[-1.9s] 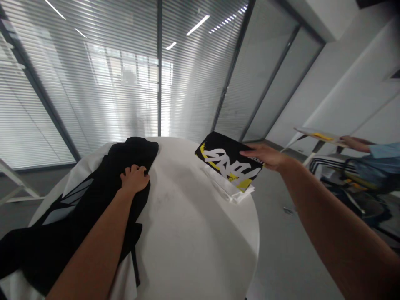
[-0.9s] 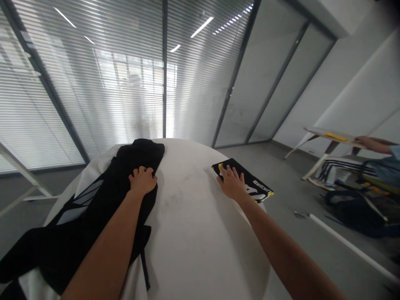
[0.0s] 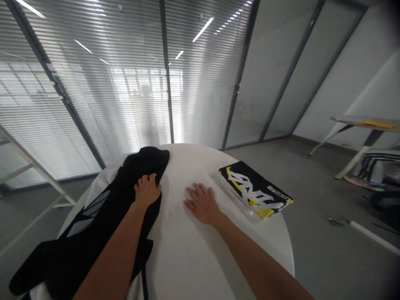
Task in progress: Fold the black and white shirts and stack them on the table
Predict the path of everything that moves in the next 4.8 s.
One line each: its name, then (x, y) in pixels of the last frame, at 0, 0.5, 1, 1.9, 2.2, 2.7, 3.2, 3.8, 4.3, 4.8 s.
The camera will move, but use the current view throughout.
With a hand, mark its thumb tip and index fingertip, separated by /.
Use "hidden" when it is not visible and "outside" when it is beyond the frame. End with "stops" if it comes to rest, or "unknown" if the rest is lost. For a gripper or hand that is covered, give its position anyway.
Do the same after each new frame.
black Nike T-shirt: (109, 215) (119, 215) (112, 225) (123, 221) (131, 222) (158, 224) (170, 235) (170, 220) (179, 219) (176, 219)
left hand: (158, 184)/(155, 176) (132, 187)/(119, 187) (114, 209)/(105, 211) (188, 169)/(188, 163) (171, 192)/(170, 189) (164, 242)/(165, 227) (160, 242)/(167, 242) (146, 177)/(153, 170) (150, 172)/(151, 172) unknown
right hand: (186, 201)/(187, 188) (187, 201)/(189, 188) (188, 202)/(189, 189) (191, 199)/(181, 197) (194, 201)/(189, 189) (229, 193)/(220, 187) unknown

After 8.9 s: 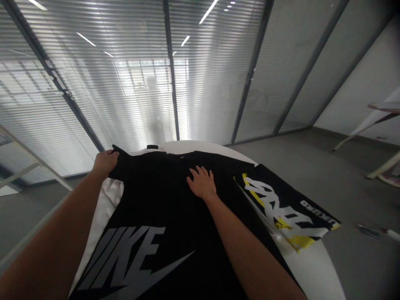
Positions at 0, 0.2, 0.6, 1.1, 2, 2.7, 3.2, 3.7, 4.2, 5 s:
left hand: (121, 150)/(120, 153) (139, 149)/(139, 150) (164, 164)/(161, 169) (159, 177)/(156, 166) (171, 191)/(166, 181) stops
right hand: (188, 177)/(191, 169) (188, 177)/(191, 169) (189, 177)/(191, 169) (189, 177)/(191, 169) (230, 155)/(230, 153) (238, 170)/(244, 170) (235, 164)/(234, 160) (235, 158)/(232, 153) (219, 160)/(212, 154) (211, 172)/(213, 164)

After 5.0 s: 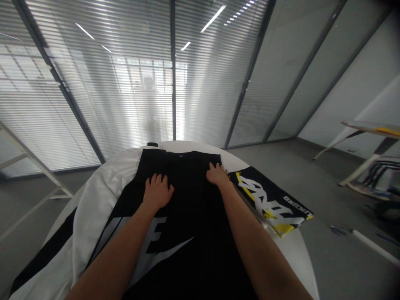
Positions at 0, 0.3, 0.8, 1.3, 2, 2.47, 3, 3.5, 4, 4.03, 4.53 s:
black Nike T-shirt: (180, 225) (180, 226) (180, 226) (179, 225) (179, 225) (185, 218) (185, 217) (177, 222) (159, 223) stops
left hand: (171, 185)/(166, 177) (171, 185)/(166, 177) (171, 185)/(167, 177) (171, 185)/(166, 177) (172, 177)/(171, 174) (203, 146)/(201, 151) (205, 150)/(203, 152) unknown
right hand: (208, 170)/(210, 163) (202, 168)/(206, 163) (213, 170)/(214, 168) (214, 167)/(211, 163) (215, 166)/(207, 157) (212, 168)/(201, 160) (215, 169)/(211, 160) (188, 175)/(187, 171) (146, 211)/(143, 196) (146, 214)/(143, 198) (168, 207)/(155, 201)

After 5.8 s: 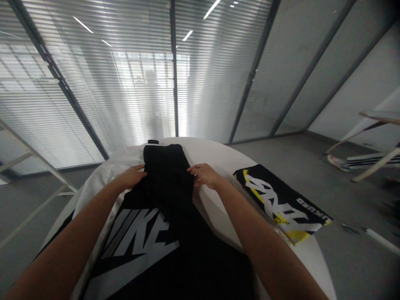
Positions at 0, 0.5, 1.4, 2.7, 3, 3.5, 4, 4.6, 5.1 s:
black Nike T-shirt: (164, 221) (188, 210) (193, 231) (194, 236) (195, 236) (196, 237) (198, 243) (199, 241) (201, 244)
left hand: (147, 173)/(148, 167) (177, 163)/(176, 157) unknown
right hand: (191, 173)/(187, 171) (220, 167)/(214, 163) (206, 225)/(212, 195) (212, 223)/(210, 214) (217, 235)/(216, 216) (214, 225)/(206, 213) (204, 245)/(191, 222) outside/(200, 269) outside/(171, 290)

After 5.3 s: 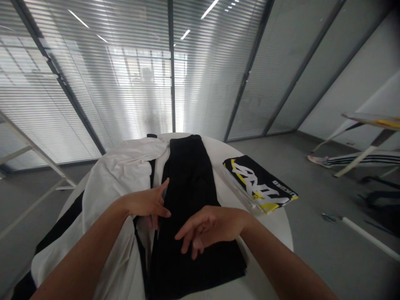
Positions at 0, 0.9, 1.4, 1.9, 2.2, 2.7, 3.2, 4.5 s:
black Nike T-shirt: (191, 207) (188, 211) (189, 211) (199, 209) (199, 209) (198, 208) (194, 210) (192, 210)
left hand: (172, 216)/(166, 180) (158, 232)/(178, 217) (165, 230)/(174, 218) (185, 269)/(183, 242) (179, 286)/(181, 279) (186, 283)/(191, 286) (180, 201)/(181, 193) (185, 199)/(188, 187)
right hand: (194, 243)/(175, 236) (206, 193)/(213, 200) (208, 190)/(214, 192) (212, 184)/(216, 185) (213, 183)/(216, 187) (220, 184)/(219, 187) (214, 193)/(219, 195) (202, 192)/(202, 179)

